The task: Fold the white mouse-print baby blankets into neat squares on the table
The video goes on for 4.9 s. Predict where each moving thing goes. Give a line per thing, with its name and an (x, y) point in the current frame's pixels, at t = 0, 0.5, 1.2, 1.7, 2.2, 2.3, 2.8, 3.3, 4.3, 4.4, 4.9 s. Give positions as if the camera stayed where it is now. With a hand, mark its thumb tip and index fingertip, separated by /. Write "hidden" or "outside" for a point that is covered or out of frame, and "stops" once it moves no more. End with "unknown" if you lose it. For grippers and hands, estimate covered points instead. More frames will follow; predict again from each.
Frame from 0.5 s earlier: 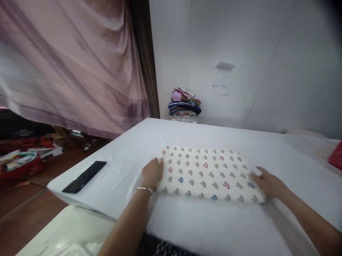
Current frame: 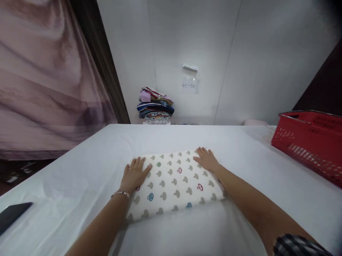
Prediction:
white mushroom-print baby blanket: (174, 183) (175, 185) (176, 183) (176, 182) (178, 124) (179, 135) (179, 169) stops
left hand: (149, 168)/(144, 159) (147, 160)/(148, 154) (144, 163)/(148, 158) (143, 160)/(145, 157) (128, 126)/(128, 123) (131, 149)/(134, 148) (134, 198)/(145, 192) (137, 206)/(141, 198) (166, 191)/(164, 194) (168, 196)/(165, 197) (166, 192)/(165, 194)
right hand: (194, 158)/(196, 150) (206, 156)/(199, 148) (201, 157)/(197, 152) (203, 156)/(198, 153) (221, 122)/(219, 119) (222, 138)/(219, 137) (227, 180)/(221, 181) (228, 189)/(218, 181) (187, 188)/(186, 192) (187, 191)/(186, 193) (187, 186)/(186, 190)

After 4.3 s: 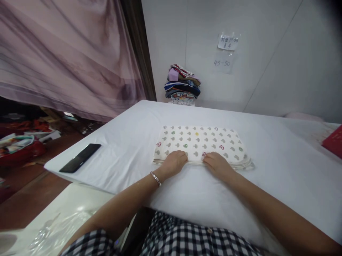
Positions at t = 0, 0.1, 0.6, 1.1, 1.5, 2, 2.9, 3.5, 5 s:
white mushroom-print baby blanket: (200, 145) (200, 145) (199, 146) (199, 146) (199, 145) (198, 145) (197, 144) (193, 145) (189, 148)
left hand: (187, 159)/(184, 161) (188, 162)/(185, 163) (186, 159)/(185, 161) (187, 165)/(185, 163) (184, 159)/(184, 160) (184, 162)/(183, 163) (156, 166)/(166, 157) (164, 168)/(167, 155) (156, 145)/(151, 143)
right hand: (205, 160)/(203, 164) (204, 163)/(203, 165) (205, 160)/(204, 163) (204, 165)/(202, 164) (205, 161)/(202, 161) (205, 162)/(200, 162) (204, 164)/(198, 163) (235, 151)/(239, 145) (242, 159)/(241, 159)

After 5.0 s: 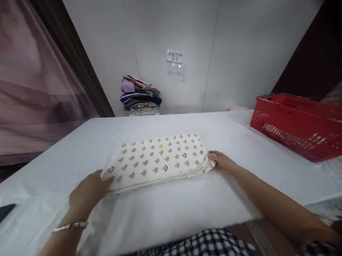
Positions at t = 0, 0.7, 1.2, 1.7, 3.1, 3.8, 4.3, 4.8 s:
left hand: (118, 171)/(111, 170) (204, 164)/(203, 163) (209, 171)/(207, 165) (208, 168)/(207, 165) (208, 168)/(208, 164) (208, 168)/(209, 165) (209, 170)/(210, 166) (211, 175)/(212, 172)
right hand: (207, 155)/(207, 154) (212, 163)/(210, 155) (214, 164)/(211, 161) (214, 168)/(213, 165) (215, 168)/(217, 169) (217, 169)/(219, 170) (216, 170)/(215, 164) (217, 171)/(215, 164)

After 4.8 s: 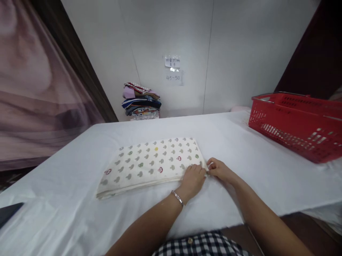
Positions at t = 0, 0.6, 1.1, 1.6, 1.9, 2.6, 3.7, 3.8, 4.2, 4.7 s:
white mushroom-print baby blanket: (153, 164) (153, 163) (160, 164) (161, 163) (156, 163) (160, 163) (162, 165) stops
left hand: (204, 177)/(204, 174) (201, 182)/(203, 180) (142, 172)/(136, 163) unknown
right hand: (209, 173)/(208, 166) (198, 170)/(195, 158) (198, 180)/(194, 166) (192, 175)/(190, 162) (163, 148)/(170, 139) (180, 145)/(187, 140) (159, 145)/(165, 137) (157, 148)/(163, 140) (158, 150)/(164, 142) (162, 148)/(165, 143)

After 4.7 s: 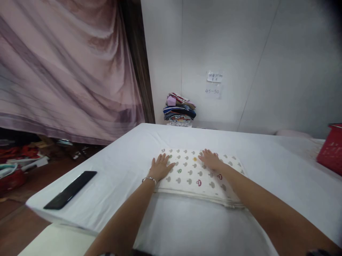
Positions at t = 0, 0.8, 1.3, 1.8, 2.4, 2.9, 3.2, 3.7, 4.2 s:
right hand: (200, 158)/(201, 153) (252, 178)/(252, 177) unknown

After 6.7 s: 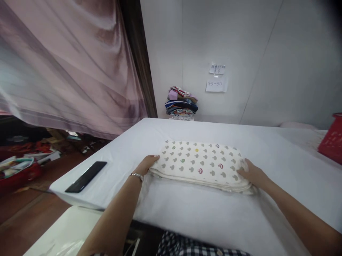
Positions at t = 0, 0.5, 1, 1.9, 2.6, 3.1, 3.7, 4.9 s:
white mushroom-print baby blanket: (199, 164) (196, 162) (195, 161) (198, 169) (199, 163) (200, 160) (203, 157) (204, 158)
left hand: (161, 156)/(159, 158) (158, 154)/(153, 151) (159, 157)/(153, 156) (168, 148)/(168, 152) (179, 143)/(175, 138) (184, 148)/(181, 142) (197, 175)/(197, 164) (202, 178)/(202, 165)
right hand: (238, 169)/(244, 159) (237, 172)/(244, 160) (241, 168)/(250, 160) (233, 144)/(240, 142) (231, 142)/(234, 135) (243, 142)/(239, 142) (253, 165)/(258, 171) (259, 173)/(263, 179)

